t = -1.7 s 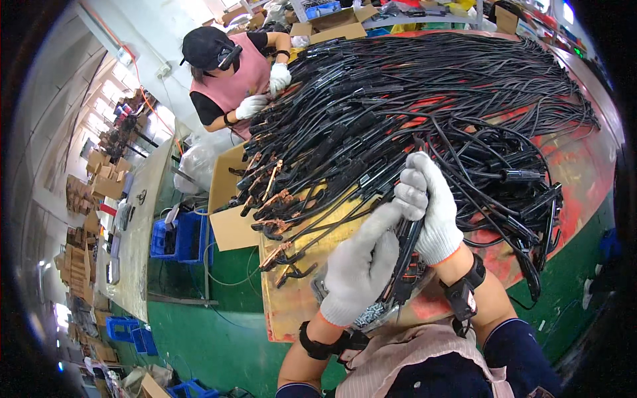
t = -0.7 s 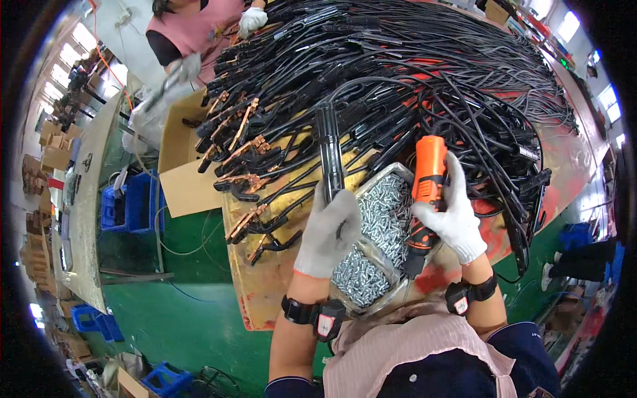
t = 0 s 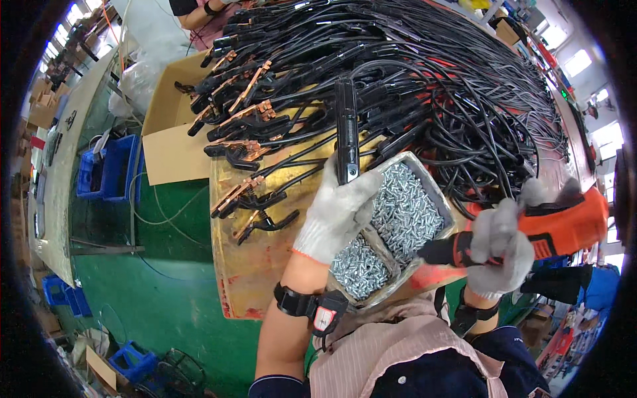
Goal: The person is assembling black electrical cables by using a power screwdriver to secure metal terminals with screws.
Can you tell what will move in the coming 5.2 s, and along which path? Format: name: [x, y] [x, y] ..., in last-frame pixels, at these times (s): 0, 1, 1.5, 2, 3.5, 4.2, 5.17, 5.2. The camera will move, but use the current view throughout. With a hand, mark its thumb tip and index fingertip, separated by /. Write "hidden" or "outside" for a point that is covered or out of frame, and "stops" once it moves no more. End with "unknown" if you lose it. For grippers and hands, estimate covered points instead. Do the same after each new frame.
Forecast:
orange and black power screwdriver: [527, 237] [577, 287] [474, 222] [468, 218] [527, 171] [504, 160] [509, 171] [508, 171]
black electrode holder with cable: [347, 139] [343, 142] [342, 140] [344, 140] [345, 148] [339, 150] [340, 139] [339, 139]
left hand: [378, 177]/[361, 166] [368, 181]/[353, 163] [373, 182]/[354, 163] [374, 178]/[357, 163] [308, 152]/[351, 158] [306, 159]/[344, 161] [364, 176]/[349, 168] [365, 176]/[349, 168]

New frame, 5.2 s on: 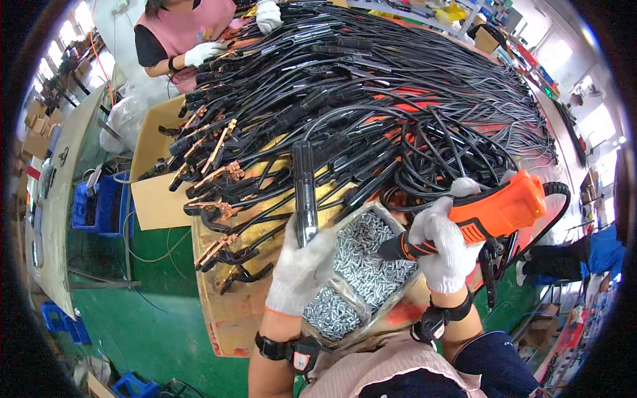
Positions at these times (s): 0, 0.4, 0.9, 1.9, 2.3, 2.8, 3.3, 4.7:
orange and black power screwdriver: [472, 219] [474, 218] [510, 200] [452, 164] [450, 172] [434, 201] [419, 178] [539, 252]
left hand: [330, 231]/[317, 223] [334, 236]/[316, 223] [343, 240]/[322, 213] [340, 237]/[321, 215] [340, 237]/[321, 216] [338, 240]/[317, 214] [339, 243]/[321, 216] [447, 229]/[438, 192]
right hand: [434, 218]/[454, 179] [443, 216]/[464, 181] [521, 192]/[532, 142] [441, 154]/[454, 110] [434, 160]/[446, 111] [354, 212]/[392, 141] [338, 199]/[350, 160] [538, 254]/[534, 229]

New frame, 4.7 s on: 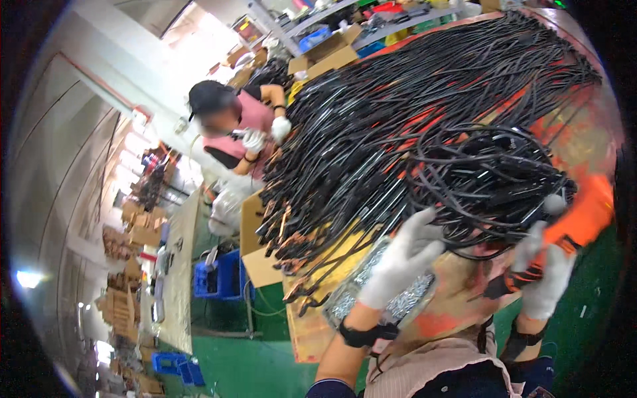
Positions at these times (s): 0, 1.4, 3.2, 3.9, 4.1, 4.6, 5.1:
orange and black power screwdriver: [559, 237] [372, 306] [372, 306] [372, 306] [372, 306] [372, 267] [378, 269]
black electrode holder with cable: [313, 302] [252, 278] [376, 273] [365, 278] [359, 254] [322, 245] [327, 247]
left hand: [437, 246]/[429, 213] [254, 280]/[245, 270] [375, 290]/[375, 277] [350, 280]/[353, 261] [377, 285]/[347, 250] [339, 268]/[337, 255] [342, 268]/[340, 258]
right hand: [546, 245]/[550, 209] [398, 202]/[386, 193] [359, 214]/[348, 208] [356, 201]/[355, 204] [348, 191]/[352, 191] [401, 284]/[399, 251] [400, 264]/[402, 214]

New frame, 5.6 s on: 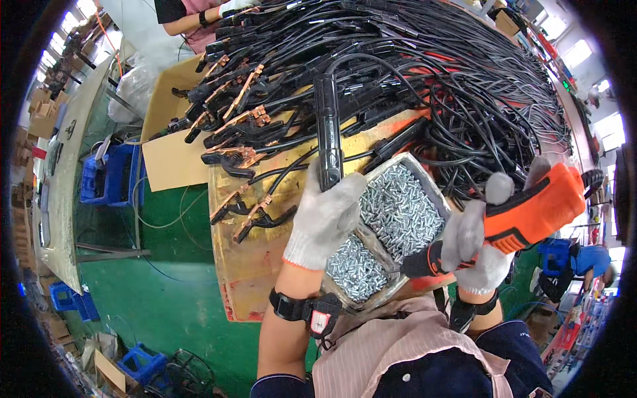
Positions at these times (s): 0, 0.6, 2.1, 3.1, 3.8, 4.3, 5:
orange and black power screwdriver: [503, 221] [487, 237] [509, 174] [529, 183] [523, 195] [544, 188] [518, 94]
left hand: [349, 174]/[343, 155] [360, 171]/[346, 163] [320, 166]/[342, 164] [357, 176]/[343, 170] [355, 181]/[337, 172] [365, 188]/[343, 164] [378, 189]/[348, 161]
right hand: [469, 234]/[518, 163] [474, 238]/[448, 204] [443, 174]/[482, 113] [496, 184]/[535, 144] [492, 204]/[531, 157] [540, 182]/[547, 144] [498, 100]/[489, 59]

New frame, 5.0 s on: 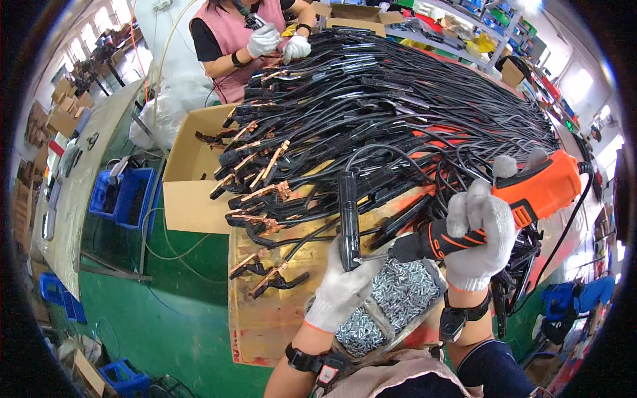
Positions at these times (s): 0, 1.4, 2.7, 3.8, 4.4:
orange and black power screwdriver: [496, 209] [481, 231] [480, 197] [473, 197] [480, 197]
left hand: [379, 264]/[355, 236] [376, 262]/[348, 238] [372, 254]/[362, 229] [369, 264]/[361, 237] [370, 253]/[354, 238]
right hand: [484, 201]/[483, 158] [438, 233]/[474, 169] [540, 213]/[451, 100] [375, 236]/[386, 198] [539, 201]/[441, 120]

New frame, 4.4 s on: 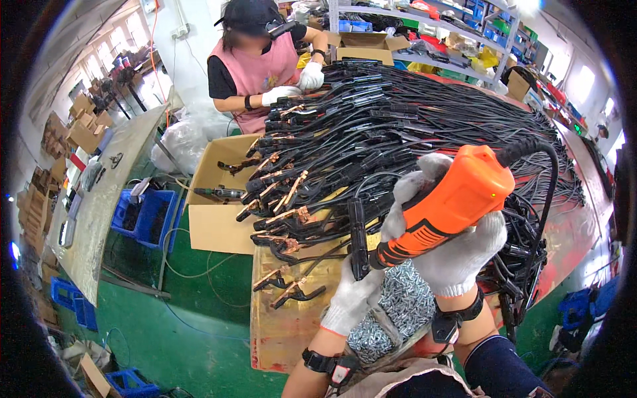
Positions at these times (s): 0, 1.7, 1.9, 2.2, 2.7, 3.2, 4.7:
orange and black power screwdriver: [443, 209] hidden hidden hidden [431, 283] [428, 280] hidden
black electrode holder with cable: [358, 239] [525, 220] [552, 239] [529, 277] stops
black electrode holder with cable: [296, 294] [296, 294] [296, 294] [296, 294] [298, 288] [287, 283] [355, 297]
left hand: [380, 268]/[366, 255] [496, 267]/[488, 244] [544, 283]/[536, 254] [514, 297]/[516, 256] [304, 301]/[303, 282] [296, 292]/[289, 288] [315, 271]/[330, 259]

